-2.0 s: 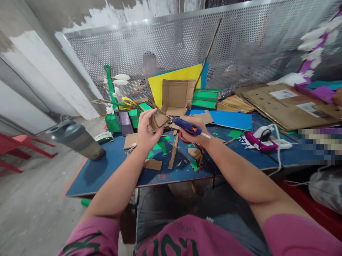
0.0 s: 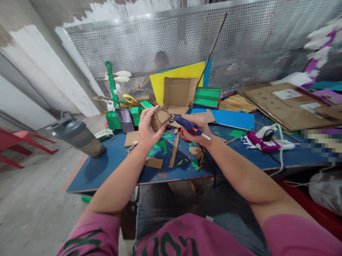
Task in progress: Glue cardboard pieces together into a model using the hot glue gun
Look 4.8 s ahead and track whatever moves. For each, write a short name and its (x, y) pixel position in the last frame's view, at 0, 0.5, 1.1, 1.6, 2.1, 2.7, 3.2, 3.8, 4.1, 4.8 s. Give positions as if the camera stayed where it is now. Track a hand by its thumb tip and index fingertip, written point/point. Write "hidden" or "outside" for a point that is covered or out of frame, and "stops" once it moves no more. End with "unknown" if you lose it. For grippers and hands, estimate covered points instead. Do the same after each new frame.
left hand: (166, 123)/(159, 106) (167, 126)/(164, 108) stops
right hand: (181, 130)/(183, 128) (178, 134)/(180, 134) (178, 134)/(177, 132) (178, 134)/(174, 130) (178, 135)/(177, 133) (178, 135)/(177, 133) (179, 135)/(179, 135) (179, 134)/(181, 135) (179, 135)/(179, 134) (178, 134)/(177, 131)

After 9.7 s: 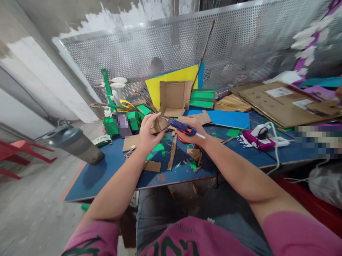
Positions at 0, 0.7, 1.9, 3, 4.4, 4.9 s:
left hand: (165, 128)/(161, 114) (162, 128)/(160, 112) (163, 127)/(159, 113) (166, 128)/(161, 113) (145, 119)/(155, 120) (149, 119)/(157, 120)

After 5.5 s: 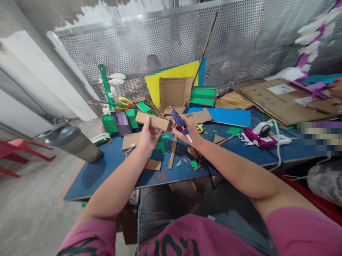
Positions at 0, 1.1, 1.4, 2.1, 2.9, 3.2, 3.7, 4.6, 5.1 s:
blue hot glue gun: (180, 122) (189, 113) (186, 116) (183, 124) (188, 114) (186, 116) (186, 112) (181, 116) (180, 117)
left hand: (149, 117)/(155, 116) (145, 115)/(151, 118) (145, 116)/(151, 118) (141, 115)/(147, 115) (143, 114)/(149, 116) (147, 114)/(152, 114) (150, 116)/(151, 114) (160, 119)/(158, 116) (161, 119)/(157, 117)
right hand: (173, 129)/(174, 126) (177, 120)/(183, 120) (174, 125)/(178, 123) (182, 126)/(180, 136) (188, 109)/(186, 118) (183, 124)/(181, 123) (180, 114)/(180, 120) (174, 126)/(176, 125) (173, 125)/(175, 125)

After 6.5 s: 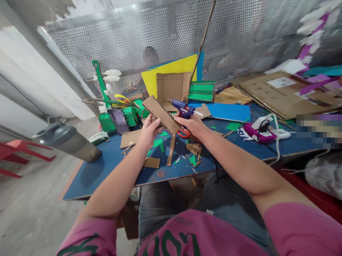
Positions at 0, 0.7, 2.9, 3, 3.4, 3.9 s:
blue hot glue gun: (183, 110) (185, 108) hidden hidden (182, 115) (180, 117)
long brown cardboard model piece: (161, 115) (157, 112) (146, 113) (146, 113) (139, 112) (139, 111)
left hand: (161, 119)/(159, 115) (156, 116)/(156, 113) (147, 114)/(142, 115) (147, 114)/(142, 115) (137, 112)/(137, 113) (138, 111)/(137, 113)

